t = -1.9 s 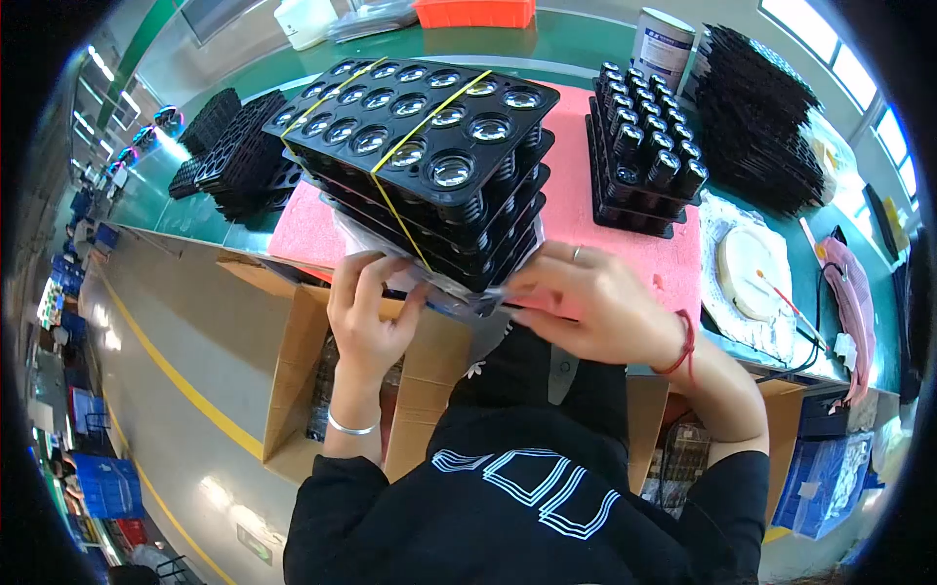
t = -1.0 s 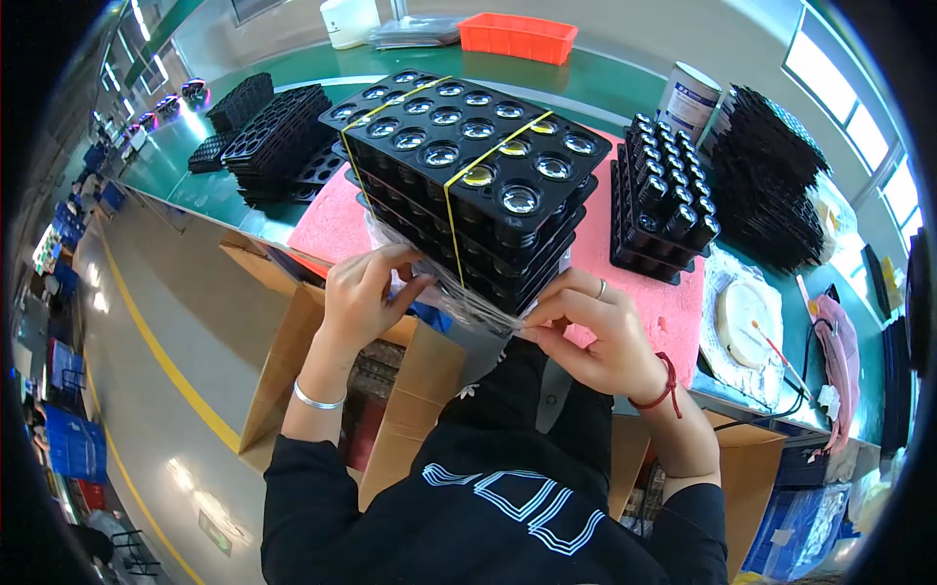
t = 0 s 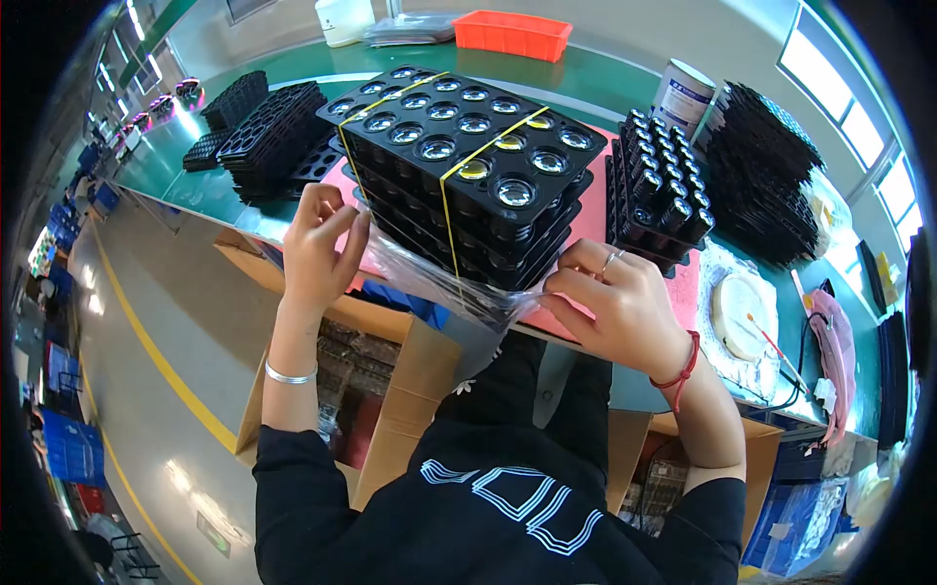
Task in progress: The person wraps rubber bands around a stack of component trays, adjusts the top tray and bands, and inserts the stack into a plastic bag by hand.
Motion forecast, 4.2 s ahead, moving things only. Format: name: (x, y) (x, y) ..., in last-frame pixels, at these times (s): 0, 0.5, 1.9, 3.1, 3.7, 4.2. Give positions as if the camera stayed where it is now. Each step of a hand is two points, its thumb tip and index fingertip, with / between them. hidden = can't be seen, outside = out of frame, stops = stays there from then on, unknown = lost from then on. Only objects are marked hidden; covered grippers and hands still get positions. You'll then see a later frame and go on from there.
clear plastic bag: (457, 291) (463, 289) (472, 257) stops
left hand: (376, 225)/(363, 226) (361, 210)/(358, 188) (358, 199)/(353, 164) (372, 165)/(394, 139) (371, 156)/(385, 138) (341, 151)/(353, 148)
right hand: (553, 299)/(560, 289) (577, 263)/(585, 264) (619, 238)/(617, 237) (620, 198)/(633, 171) (618, 176)/(631, 178) (606, 173)/(611, 149)

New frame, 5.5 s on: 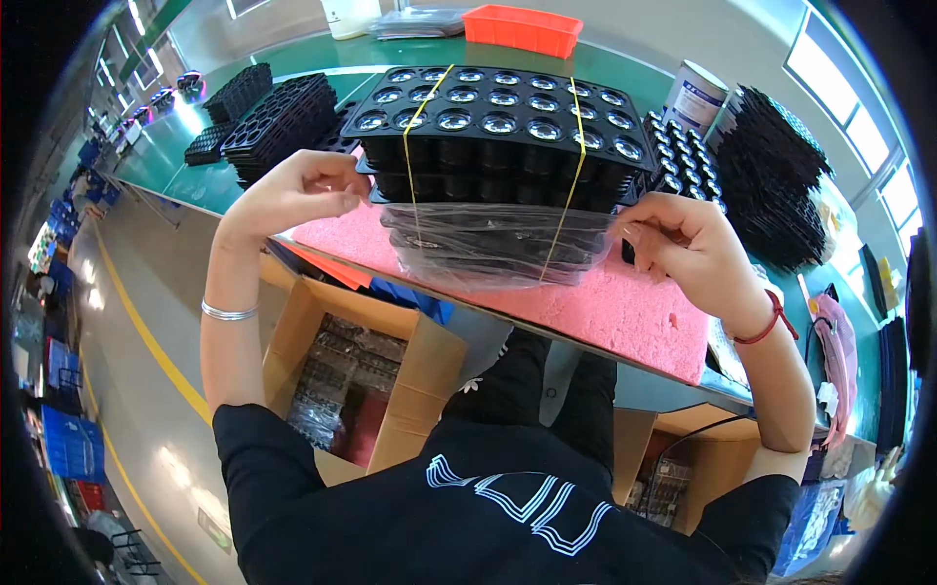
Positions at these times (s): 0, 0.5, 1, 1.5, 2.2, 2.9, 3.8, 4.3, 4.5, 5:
clear plastic bag: (492, 244) (493, 234) (488, 234) (490, 232) (491, 230) (496, 229) (505, 229) (517, 234) (508, 234) (499, 222)
left hand: (356, 197)/(352, 198) (353, 142)/(362, 150) (369, 140)/(383, 108) (400, 117)/(414, 102) (399, 115)/(411, 105) (374, 91)/(385, 97) (430, 197)/(423, 162) (457, 172)/(449, 167) (441, 184)/(430, 174) (344, 171)/(335, 172)
right hand: (639, 234)/(621, 231) (651, 206)/(652, 205) (621, 172)/(628, 166) (625, 144)/(640, 171) (640, 119)/(647, 144) (631, 188)/(647, 210) (659, 167)/(673, 189) (658, 164)/(674, 186) (644, 158)/(657, 183) (657, 129)/(672, 163)

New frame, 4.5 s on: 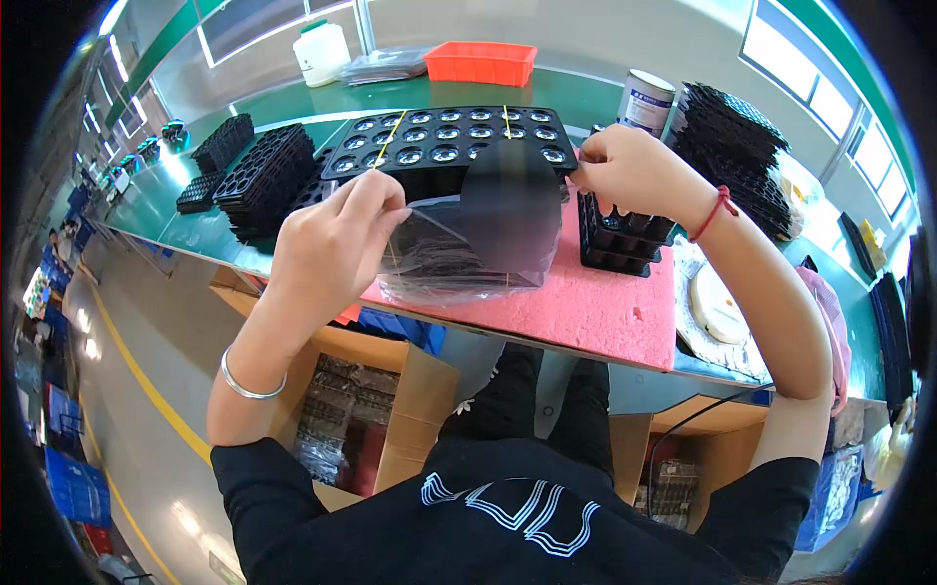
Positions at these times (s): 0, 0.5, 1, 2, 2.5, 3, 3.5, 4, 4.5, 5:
clear plastic bag: (460, 249) (452, 240) (450, 230) (462, 221) (462, 223) (458, 227) (458, 220) (457, 216) (458, 215) (463, 204)
left hand: (399, 213)/(388, 205) (323, 210)/(316, 211) (319, 176)/(316, 188) (332, 146)/(319, 173) (342, 131)/(323, 142) (336, 139)/(333, 150) (345, 112)/(333, 148) (351, 110)/(323, 141) (332, 112)/(341, 131) (350, 103)/(349, 125)
right hand: (575, 167)/(593, 187) (585, 140)/(605, 166) (600, 130)/(618, 145) (606, 175)/(610, 180) (612, 150)/(617, 164) (585, 141)/(599, 166) (587, 114)/(617, 140) (578, 105)/(600, 127) (592, 123)/(624, 152) (595, 104)/(618, 122)

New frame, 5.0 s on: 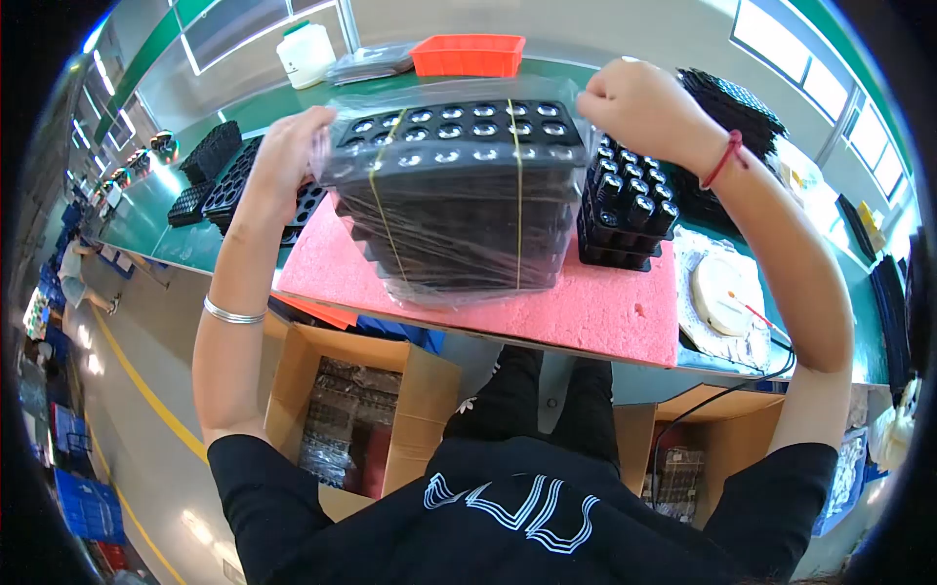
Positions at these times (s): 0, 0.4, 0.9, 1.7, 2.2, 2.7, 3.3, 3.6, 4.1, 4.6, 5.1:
rubber-banded stack of black component trays: (454, 190) (455, 192) (460, 190) (475, 188) (472, 193) (490, 190) (476, 190) (465, 197) (451, 238) (472, 229) (460, 222)
clear plastic bag: (455, 209) (458, 207) (463, 205) (488, 197) (487, 200) (516, 199) (495, 197) (484, 204) (477, 252) (520, 241) (501, 228)
left hand: (332, 110)/(333, 133) (330, 105)/(340, 124) (315, 97)/(325, 107) (367, 159)/(344, 154) (359, 147)/(331, 155) (358, 143)/(347, 141) (337, 148)/(339, 123) (305, 143)/(314, 122) (300, 169)/(295, 149) (540, 321)/(439, 290) (521, 314)/(428, 271)
right hand: (590, 99)/(614, 116) (590, 99)/(619, 123) (587, 108)/(624, 139) (616, 156)/(631, 165) (620, 162)/(632, 166) (603, 163)/(615, 153) (578, 145)/(589, 132) (572, 154)/(588, 139) (594, 228)/(587, 200) (677, 291)/(679, 274) (728, 352)/(734, 342)

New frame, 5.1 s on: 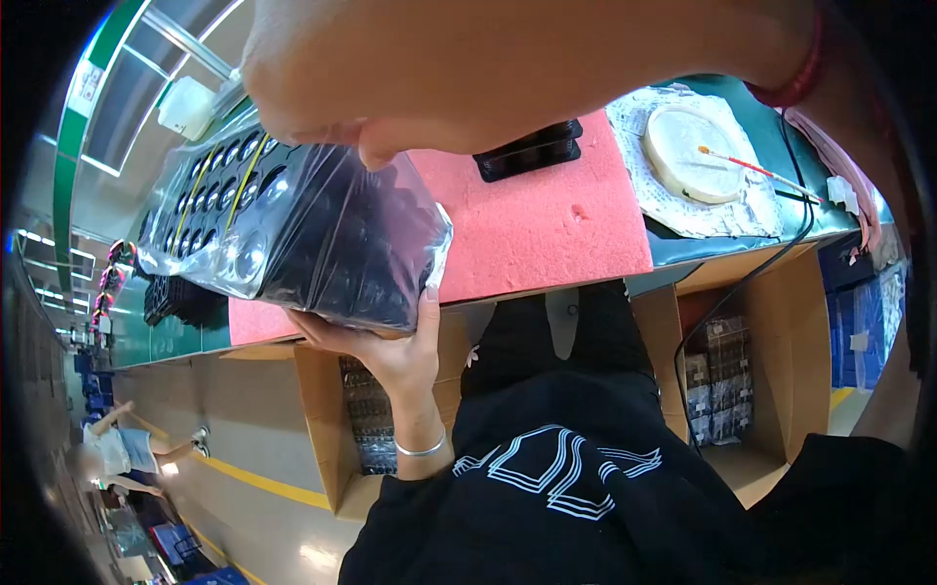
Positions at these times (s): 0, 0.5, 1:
rubber-banded stack of black component trays: (300, 227) (270, 240) (277, 240)
clear plastic bag: (305, 231) (274, 245) (277, 243)
left hand: (424, 282)/(283, 303) (374, 310)/(277, 305) (376, 306)/(264, 335)
right hand: (714, 246)/(720, 229) (314, 197)/(302, 160) (429, 254)/(421, 237)

